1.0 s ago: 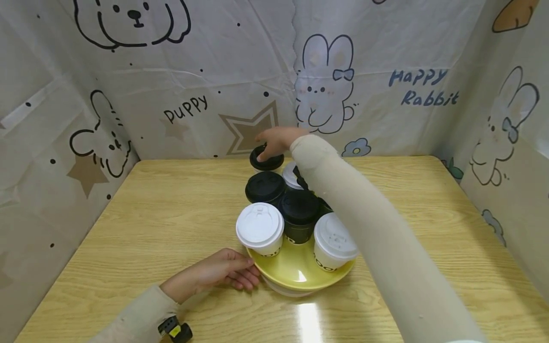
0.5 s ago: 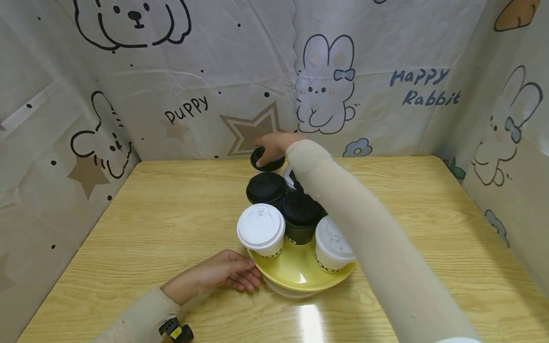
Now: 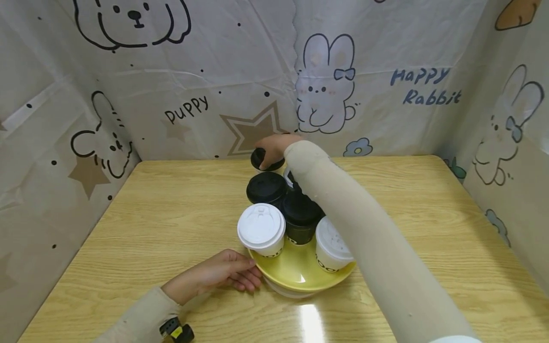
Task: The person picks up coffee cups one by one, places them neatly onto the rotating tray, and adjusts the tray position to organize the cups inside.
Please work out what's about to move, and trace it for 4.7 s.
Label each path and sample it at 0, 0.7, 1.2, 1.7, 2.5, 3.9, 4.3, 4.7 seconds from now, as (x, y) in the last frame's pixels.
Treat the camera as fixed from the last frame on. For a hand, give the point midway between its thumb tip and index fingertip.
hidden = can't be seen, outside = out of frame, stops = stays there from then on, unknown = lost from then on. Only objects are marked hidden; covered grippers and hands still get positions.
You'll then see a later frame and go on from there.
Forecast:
white coffee cup with black lid: (268, 163) (267, 163) (267, 163) (268, 163) (267, 145) (310, 242) (303, 259) (300, 259)
right hand: (252, 157) (252, 158) (254, 160) (253, 160) (255, 136) (297, 238) (290, 256) (285, 258)

